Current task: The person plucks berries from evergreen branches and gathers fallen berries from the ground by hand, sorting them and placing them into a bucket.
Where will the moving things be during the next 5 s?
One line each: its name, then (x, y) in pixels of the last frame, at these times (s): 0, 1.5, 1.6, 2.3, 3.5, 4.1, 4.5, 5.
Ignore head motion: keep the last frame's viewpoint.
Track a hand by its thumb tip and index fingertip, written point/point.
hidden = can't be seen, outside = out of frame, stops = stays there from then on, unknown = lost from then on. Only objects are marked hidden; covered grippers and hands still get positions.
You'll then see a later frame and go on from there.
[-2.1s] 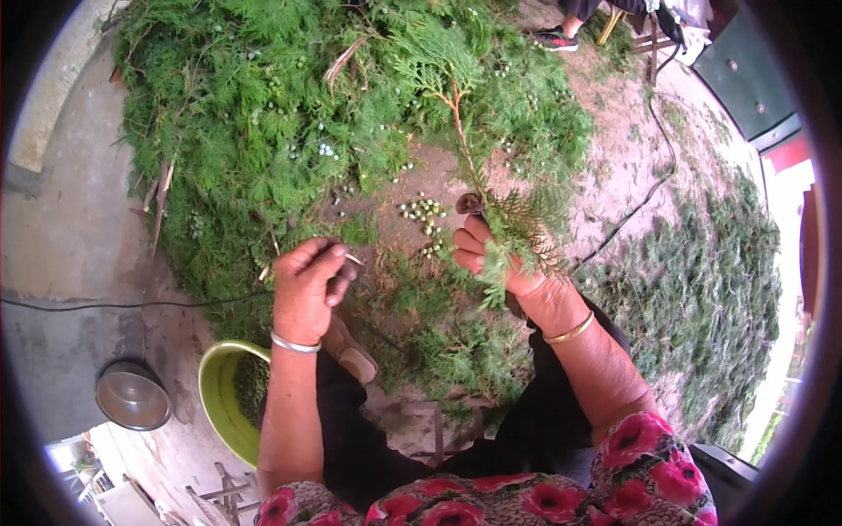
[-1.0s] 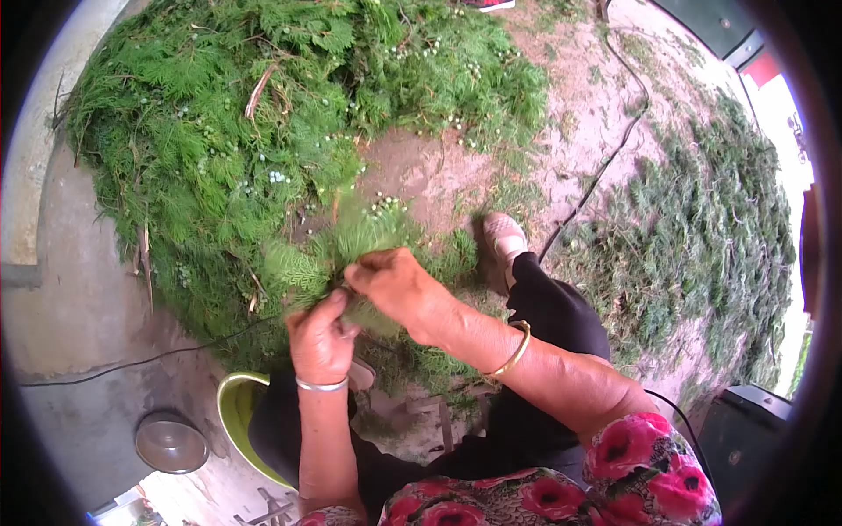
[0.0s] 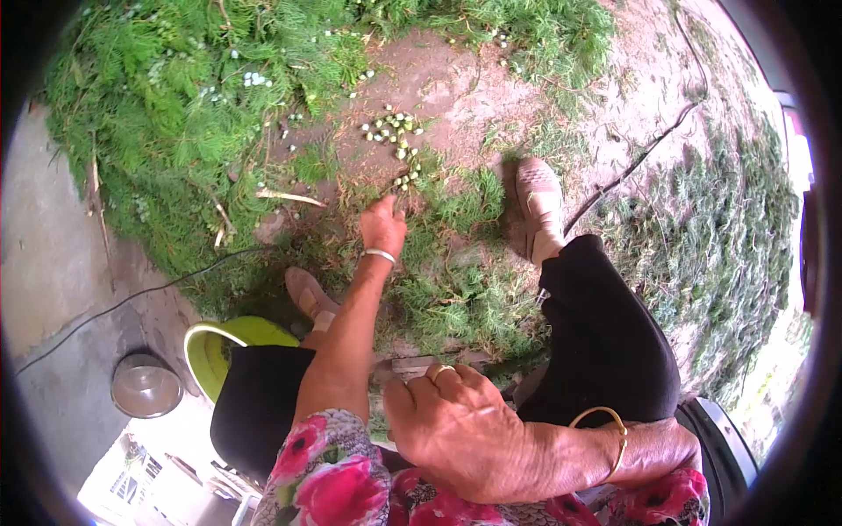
handful of green berries: (393, 135) (406, 134) (406, 144) hidden (276, 153) (110, 369) (98, 344) (141, 404)
left hand: (403, 214)/(395, 200) (417, 131)/(415, 114) (406, 147)/(410, 136) (426, 184)/(425, 156) (276, 121)/(289, 119) (111, 260)/(154, 236) (113, 254)/(139, 233) (181, 261)/(202, 263)
right hand: (421, 432)/(415, 403) (424, 353)/(424, 319) (420, 353)/(418, 319) (418, 355)/(416, 318) (390, 340)/(401, 321) (194, 380)/(170, 342) (183, 303)/(198, 286) (234, 305)/(246, 277)

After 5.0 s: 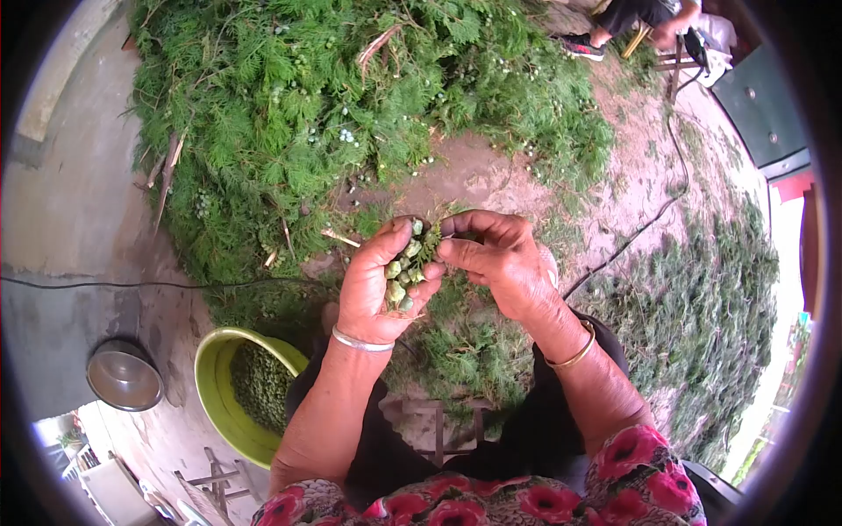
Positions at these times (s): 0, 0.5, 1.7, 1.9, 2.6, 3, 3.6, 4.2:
handful of green berries: (407, 266) (418, 266) (431, 291) (428, 290) (424, 283) stops
left hand: (398, 222)/(416, 226) (408, 219)/(435, 227) (440, 244)/(458, 266) (438, 235)/(456, 262) (418, 220)/(449, 255) (408, 216)/(451, 250) (422, 220)/(451, 243) (413, 212)/(446, 245)
right hand: (444, 246)/(442, 239) (504, 225)/(488, 214) (463, 268)/(458, 260) (472, 240)/(464, 243) (476, 236)/(470, 236) (480, 227)/(477, 241) (455, 264)/(451, 254) (466, 243)/(464, 246)

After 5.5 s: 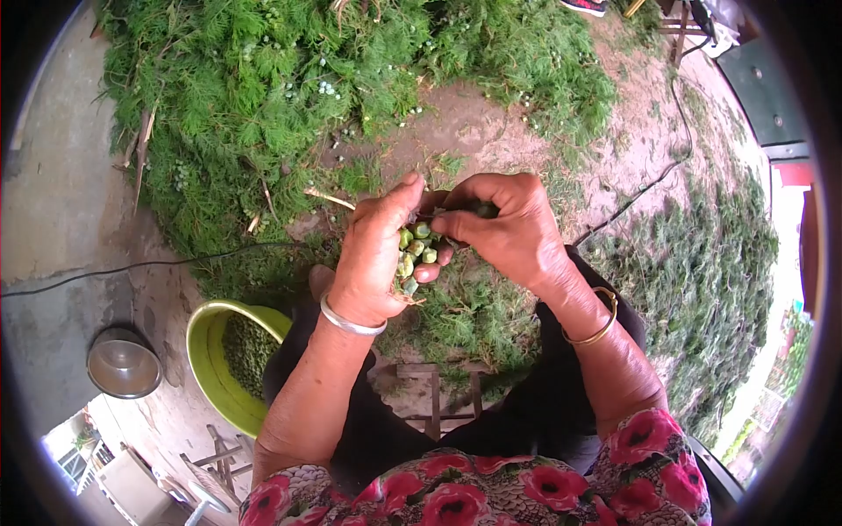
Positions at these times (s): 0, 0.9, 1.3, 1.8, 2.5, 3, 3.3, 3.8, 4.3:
handful of green berries: (416, 250) (420, 259) (410, 245) (411, 257) (405, 272) (403, 267) (382, 231) hidden hidden
left hand: (406, 175)/(448, 205) (420, 183)/(453, 217) (407, 175)/(448, 208) (404, 166)/(439, 212) (440, 205)/(441, 212) (430, 210)/(438, 217) (366, 167)/(396, 176) (289, 223)/(306, 229) (217, 272)/(224, 275)
right hand: (445, 216)/(453, 215) (439, 242)/(442, 240) (482, 186)/(463, 191) (440, 245)/(441, 229) (461, 189)/(455, 184) (456, 200)/(449, 202) (505, 157)/(491, 161) (141, 389)/(143, 327) (116, 369)/(134, 347)

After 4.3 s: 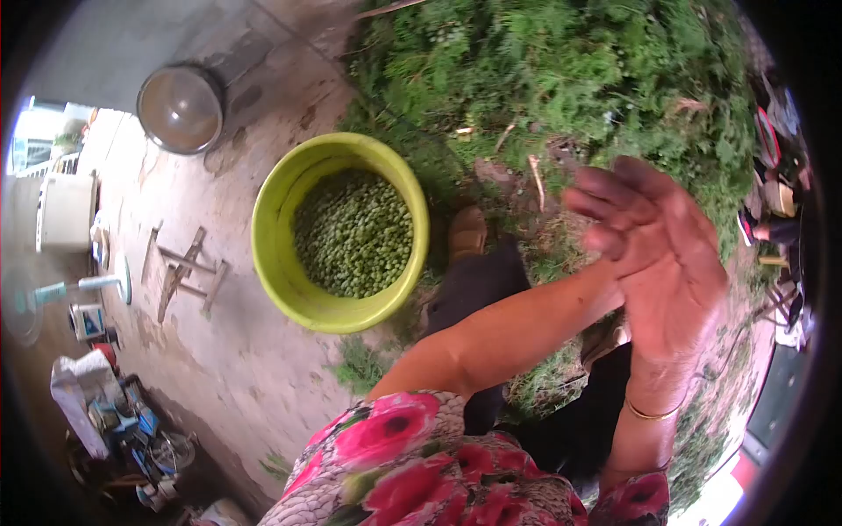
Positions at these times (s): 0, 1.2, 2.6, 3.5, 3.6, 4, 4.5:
handful of green berries: hidden (686, 253) (683, 270) (684, 277) (694, 273) (709, 280) (690, 281)
left hand: (600, 178)/(616, 191) (688, 200)/(703, 236) (691, 219)/(701, 252) (678, 228)/(691, 254) (685, 225)/(693, 250) (690, 222)/(702, 253) (710, 249)/(706, 274)
right hand: (687, 187)/(619, 158) (716, 281)/(712, 275) (689, 278)/(689, 276) (699, 270)/(695, 270) (708, 272)/(706, 271) (716, 280)/(715, 277) (687, 286)/(691, 281)

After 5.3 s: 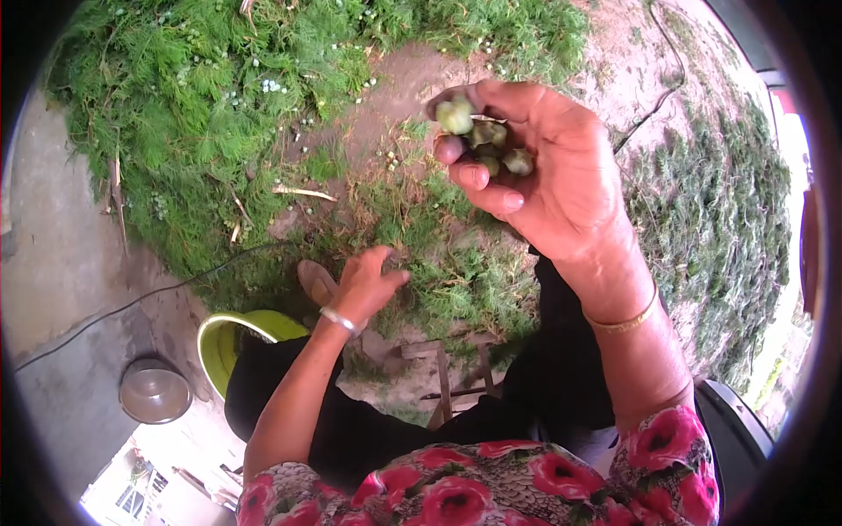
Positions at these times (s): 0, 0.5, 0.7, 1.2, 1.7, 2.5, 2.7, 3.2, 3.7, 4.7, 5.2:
handful of green berries: (482, 137) (606, 152) (593, 150) (569, 167) (533, 162) (499, 160) (494, 154) (491, 161) (503, 163) (574, 166) (459, 158)
small handful of green berries: (391, 160) (391, 160) (391, 160) (391, 160) (391, 160) (391, 160) (391, 160) hidden hidden (451, 166) (380, 180)
left hand: (401, 275)/(392, 254) (422, 195)/(420, 187) (428, 183)/(424, 180) (435, 208)/(431, 197) (393, 162)/(386, 153) (379, 158)/(378, 161) (384, 151)/(377, 151) (399, 152)/(391, 150) (424, 183)/(423, 180) (389, 117)/(465, 130) (292, 140)/(392, 137)
right hand: (485, 78)/(464, 115) (610, 98)/(589, 131) (598, 102)/(576, 128) (567, 111)/(552, 140) (537, 117)/(530, 153) (503, 121)/(500, 160) (495, 117)/(497, 161) (493, 127)/(491, 165) (505, 125)/(503, 164) (554, 108)/(550, 126) (423, 162)/(419, 156)

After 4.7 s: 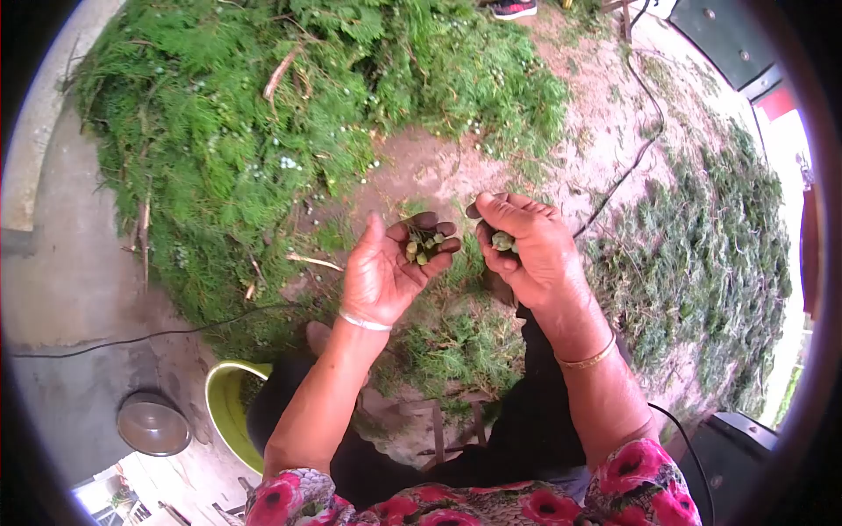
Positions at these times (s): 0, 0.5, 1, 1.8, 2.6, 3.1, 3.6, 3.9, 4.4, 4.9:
handful of green berries: (503, 242) (422, 242) (385, 245) (368, 248) (361, 248) (365, 263) (353, 246) (350, 279) (342, 277) (354, 320)
small handful of green berries: (422, 246) (365, 258) (328, 260) (334, 255) hidden hidden hidden hidden hidden hidden
left hand: (375, 212)/(431, 219) (309, 227)/(377, 227) (274, 235)/(330, 227) (281, 235)/(345, 226) (331, 242)/(343, 225) (348, 246)/(356, 228) (358, 262)/(370, 257) (326, 246)/(345, 241) (339, 246)/(358, 237) (347, 292)/(358, 291)
right hand: (487, 200)/(484, 214) (397, 245)/(396, 241) (355, 252)/(355, 240) (337, 265)/(356, 240) (355, 257)/(361, 239) (362, 272)/(366, 249) (352, 248)/(349, 240) (341, 287)/(338, 263) (324, 266)/(313, 244) (332, 244)/(357, 234)

